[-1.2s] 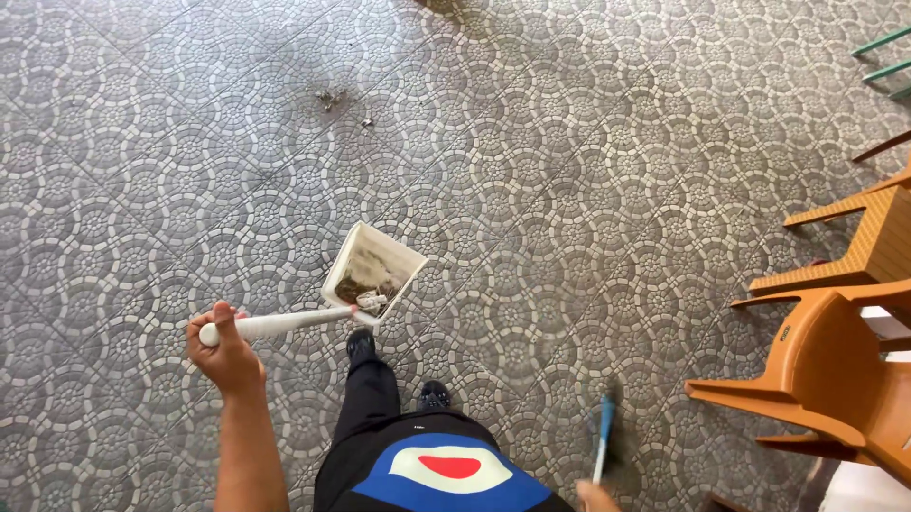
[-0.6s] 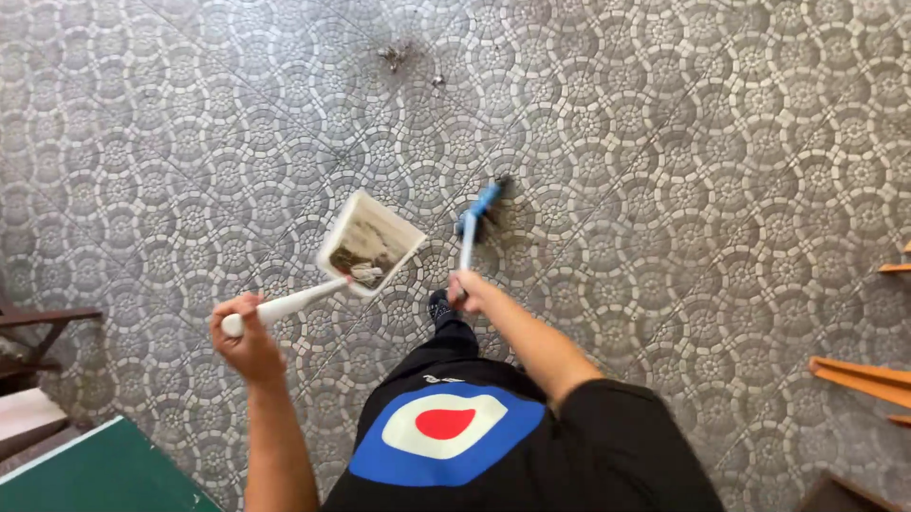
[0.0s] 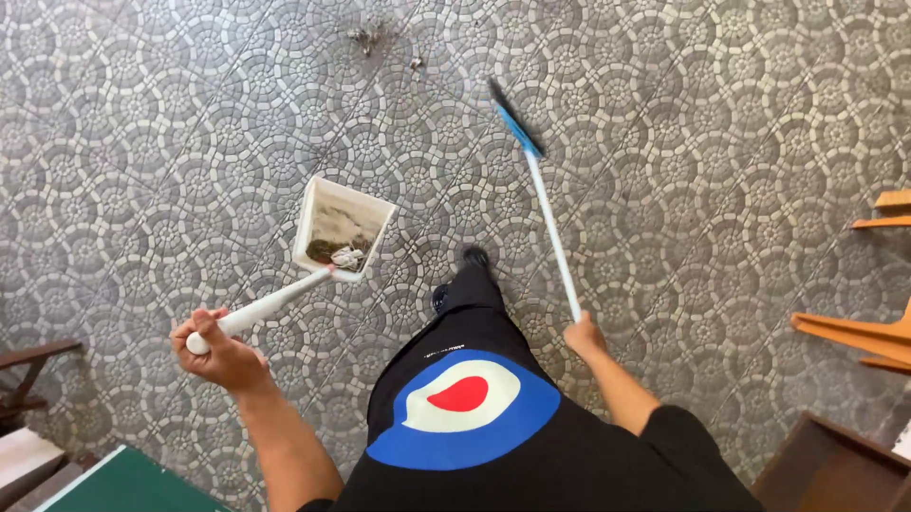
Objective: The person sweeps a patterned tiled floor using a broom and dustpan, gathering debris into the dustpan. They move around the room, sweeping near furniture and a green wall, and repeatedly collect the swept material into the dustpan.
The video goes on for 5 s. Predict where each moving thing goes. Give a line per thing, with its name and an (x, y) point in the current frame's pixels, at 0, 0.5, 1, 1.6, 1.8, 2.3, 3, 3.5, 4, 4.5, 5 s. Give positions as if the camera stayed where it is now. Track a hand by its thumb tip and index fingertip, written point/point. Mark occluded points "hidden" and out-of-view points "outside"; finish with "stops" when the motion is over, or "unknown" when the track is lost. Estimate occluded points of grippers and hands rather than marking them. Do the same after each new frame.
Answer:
white long-handled dustpan: (340, 240) (302, 166) outside outside outside outside outside outside outside outside outside
blue broom with white handle: (535, 171) (458, 136) outside outside outside (348, 2) outside outside outside outside outside
left hand: (192, 311)/(203, 329) (157, 236)/(166, 253) (122, 60)/(135, 85) outside/(18, 48) outside outside outside outside outside outside outside
right hand: (567, 320)/(576, 310) (443, 183)/(454, 179) (509, 92)/(512, 98) (439, 81)/(440, 82) (406, 68)/(408, 66) (424, 44)/(431, 54) outside outside outside outside/(350, 1) outside

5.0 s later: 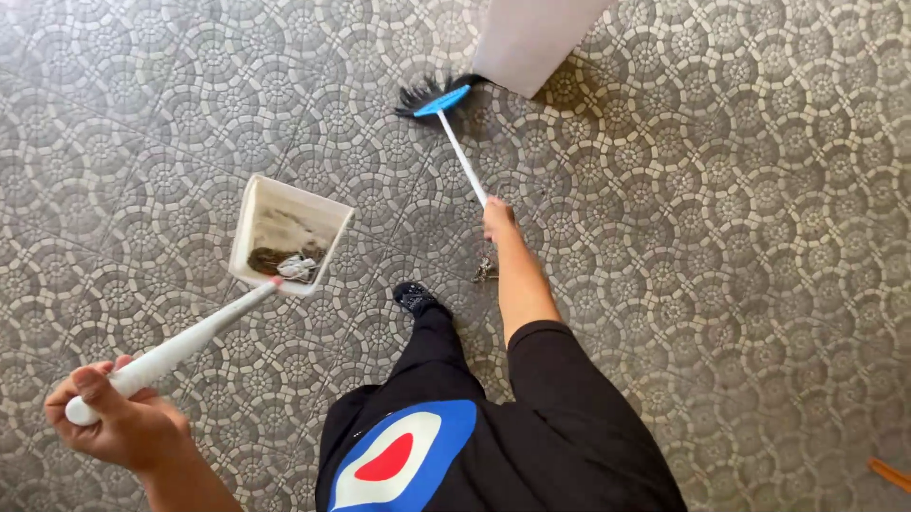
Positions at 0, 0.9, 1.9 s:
white long-handled dustpan: (289, 246) (329, 256) (239, 388)
blue broom with white handle: (448, 131) (546, 178) (327, 318)
left hand: (77, 372)/(84, 388) (88, 380)/(89, 388) outside
right hand: (490, 203)/(484, 202) (528, 233)/(517, 230) (407, 341)/(398, 329)

